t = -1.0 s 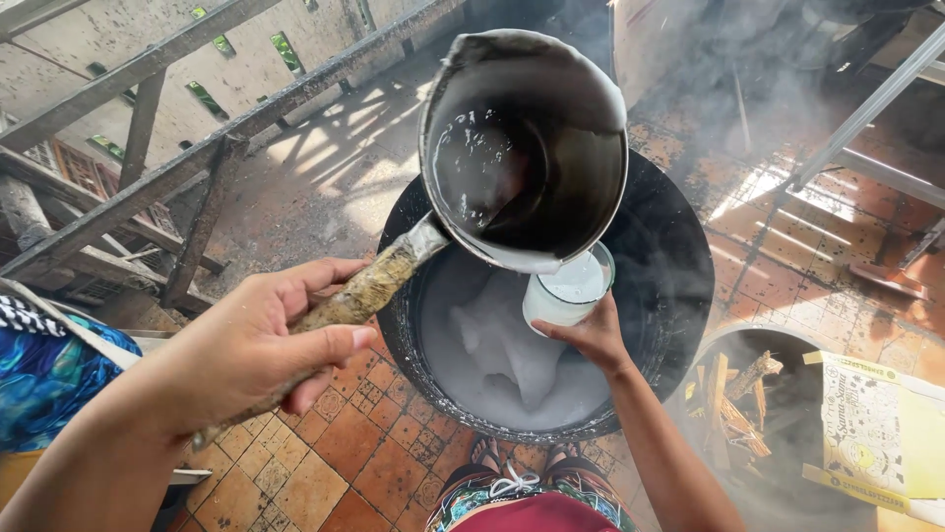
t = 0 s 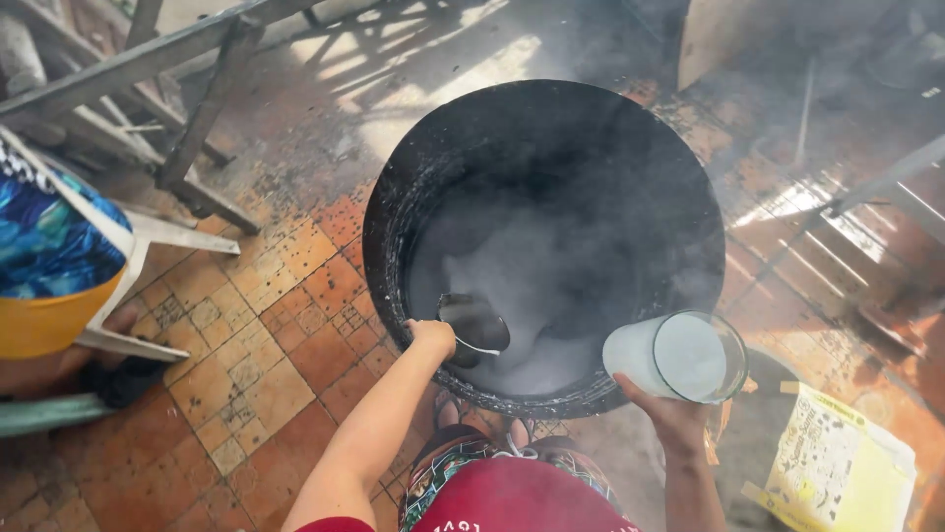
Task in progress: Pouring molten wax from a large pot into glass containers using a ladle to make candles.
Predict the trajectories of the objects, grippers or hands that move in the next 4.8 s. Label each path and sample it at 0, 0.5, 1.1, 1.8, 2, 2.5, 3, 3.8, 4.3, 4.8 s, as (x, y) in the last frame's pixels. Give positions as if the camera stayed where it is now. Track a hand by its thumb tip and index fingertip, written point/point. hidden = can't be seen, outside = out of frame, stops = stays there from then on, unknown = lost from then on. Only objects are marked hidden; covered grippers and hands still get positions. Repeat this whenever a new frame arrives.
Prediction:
glass filled with white wax: (676, 358) (588, 344) (258, 393) outside outside outside outside outside outside outside
left hand: (442, 348)/(438, 348) (474, 343)/(456, 316) outside outside outside outside outside unknown
right hand: (619, 375)/(682, 332) (544, 400)/(588, 325) (166, 498)/(193, 409) outside outside outside outside outside unknown

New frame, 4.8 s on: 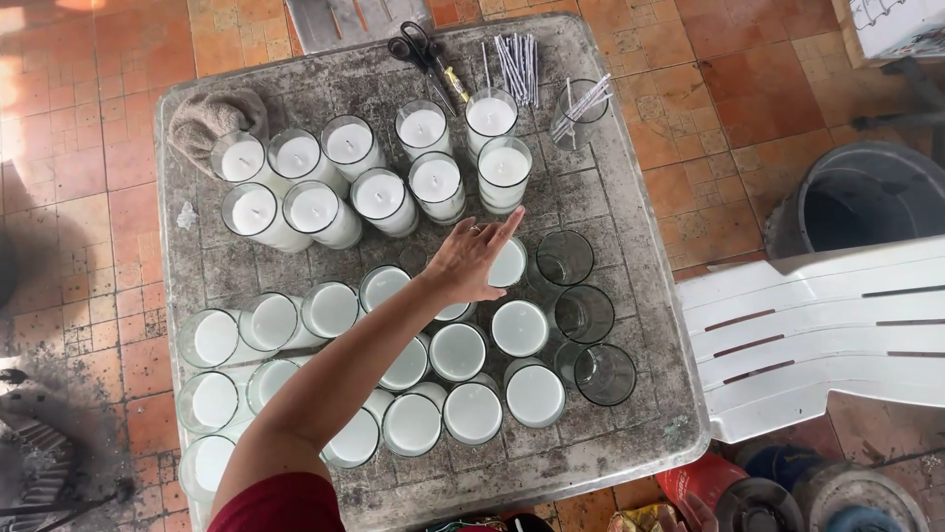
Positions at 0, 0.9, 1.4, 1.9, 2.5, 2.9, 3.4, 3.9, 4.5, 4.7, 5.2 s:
empty clear glass: (561, 259) (561, 259) (567, 264) (523, 218) outside outside outside outside outside outside outside
left hand: (503, 299)/(519, 211) (526, 296)/(555, 215) (542, 282)/(610, 240) (531, 295)/(551, 171) outside outside outside outside outside outside outside
right hand: (692, 515)/(692, 499) (662, 506)/(688, 493) unknown

